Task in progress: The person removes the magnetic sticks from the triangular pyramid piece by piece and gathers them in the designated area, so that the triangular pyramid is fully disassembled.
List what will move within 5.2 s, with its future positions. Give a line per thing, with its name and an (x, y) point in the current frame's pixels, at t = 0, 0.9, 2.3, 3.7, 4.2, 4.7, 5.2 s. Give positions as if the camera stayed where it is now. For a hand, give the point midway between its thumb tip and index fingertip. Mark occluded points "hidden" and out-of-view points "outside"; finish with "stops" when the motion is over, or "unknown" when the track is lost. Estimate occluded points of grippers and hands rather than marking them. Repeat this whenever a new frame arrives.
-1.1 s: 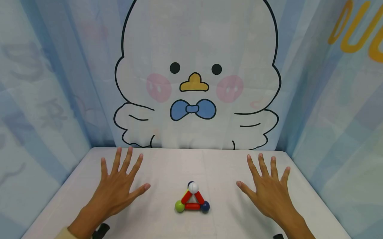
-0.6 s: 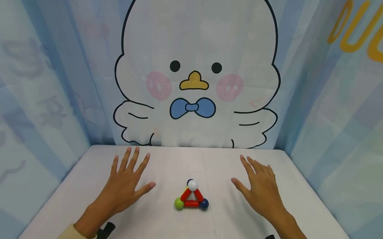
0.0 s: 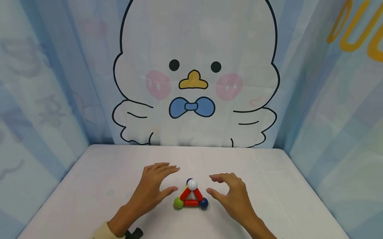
white magnetic ball: (192, 185) (192, 185) (182, 179) (166, 185) (165, 188) (165, 189) (168, 190)
green magnetic ball: (178, 203) (178, 203) (178, 203) (181, 206) (182, 206) (183, 206) (186, 207)
navy magnetic ball: (203, 204) (203, 204) (203, 204) (205, 198) (206, 197) (206, 196) (215, 194)
red magnetic stick: (185, 194) (185, 194) (181, 194) (173, 195) (173, 197) (173, 197) (176, 198)
red magnetic stick: (198, 194) (198, 192) (206, 190) (215, 197) (217, 196) stops
light blue magnetic stick: hidden hidden (187, 181) (176, 184) (176, 186) stops
left hand: (180, 178) (195, 184) (185, 179) (168, 185) (168, 190) stops
right hand: (209, 182) (197, 190) (205, 188) (217, 197) (218, 196) (216, 195) (197, 186)

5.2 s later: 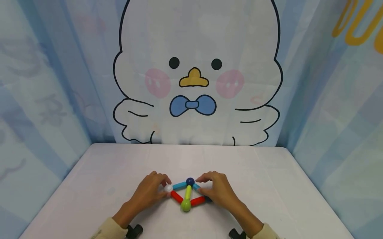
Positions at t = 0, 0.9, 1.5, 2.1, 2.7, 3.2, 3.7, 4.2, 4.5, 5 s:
white magnetic ball: (169, 189) (171, 189) (171, 190) (171, 189) (170, 188) (151, 177) (137, 171) stops
left hand: (172, 189) (174, 189) (174, 190) (174, 190) (173, 188) (154, 178) (141, 172) (139, 170) (139, 170) (146, 168)
right hand: (198, 185) (180, 186) (182, 180) (182, 193) (181, 194) (181, 194) (181, 195) (181, 195) (181, 195) (189, 184)

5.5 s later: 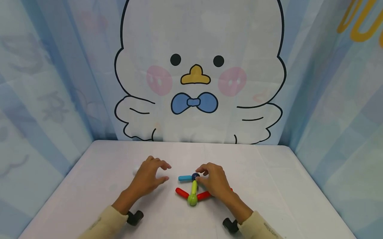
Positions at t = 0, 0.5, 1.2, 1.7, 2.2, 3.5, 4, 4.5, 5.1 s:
light blue magnetic stick: (185, 178) (185, 178) (177, 177) (155, 181) (131, 186) (108, 191) stops
left hand: (171, 173) (184, 178) (176, 178) (155, 181) (131, 187) (113, 189) (141, 186) (176, 191) (181, 197)
right hand: (197, 174) (194, 174) (194, 174) (194, 175) (194, 175) (194, 175) (194, 184) (192, 198) (192, 197)

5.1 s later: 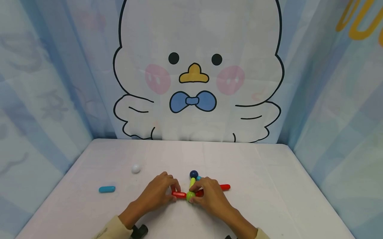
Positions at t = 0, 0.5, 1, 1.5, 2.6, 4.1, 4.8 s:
green magnetic ball: (190, 197) (189, 196) (188, 196) (188, 196) (188, 196) (199, 202) (202, 202)
navy magnetic ball: (194, 175) (194, 175) (194, 175) (194, 175) (194, 175) (189, 180) (188, 181)
red magnetic stick: (179, 195) (177, 194) (164, 194) (130, 197) (100, 200) stops
lime green magnetic stick: (192, 183) (192, 183) (192, 183) (192, 183) (192, 183) (194, 191) (195, 191)
left hand: (180, 195) (177, 194) (163, 194) (130, 198) (101, 200) (174, 183) (192, 182)
right hand: (190, 195) (188, 196) (188, 194) (188, 195) (189, 193) (198, 181) (197, 181)

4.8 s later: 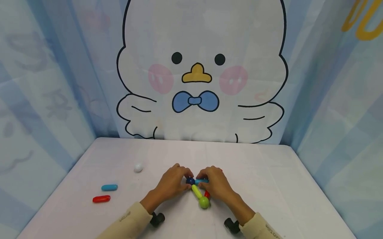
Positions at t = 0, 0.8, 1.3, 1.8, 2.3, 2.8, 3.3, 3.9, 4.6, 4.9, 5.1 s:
green magnetic ball: (204, 202) (208, 201) hidden hidden hidden hidden (208, 200) (207, 198) (204, 196) (202, 194) (201, 194)
navy magnetic ball: (190, 181) (189, 184) (188, 185) (179, 178) (158, 166) (154, 162) stops
red magnetic stick: (208, 195) (210, 192) hidden hidden hidden hidden (211, 187) (211, 187) hidden hidden hidden
light blue magnetic stick: (202, 181) (204, 177) (203, 175) stops
left hand: (193, 181) (193, 184) (192, 184) (181, 177) (161, 165) (157, 162) (161, 161) (186, 182) (195, 191) (192, 192) (191, 193)
right hand: (199, 181) (202, 176) (198, 190) (198, 190) (199, 190) (199, 190) (203, 189) (207, 198) (204, 196) (203, 194) (201, 195)

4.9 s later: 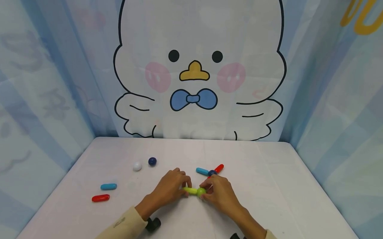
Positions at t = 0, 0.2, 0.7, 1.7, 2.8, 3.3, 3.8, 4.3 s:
green magnetic ball: (201, 193) (200, 193) (198, 192) (198, 192) (198, 192) (196, 192) (188, 185) (188, 184)
lime green magnetic stick: (190, 191) (189, 191) (181, 193) (127, 201) (110, 206) stops
left hand: (191, 190) (190, 191) (182, 193) (129, 201) (115, 204) (129, 199) (160, 193) (190, 184)
right hand: (201, 192) (200, 193) (199, 192) (199, 193) (207, 177) (207, 179) (205, 181) (205, 181)

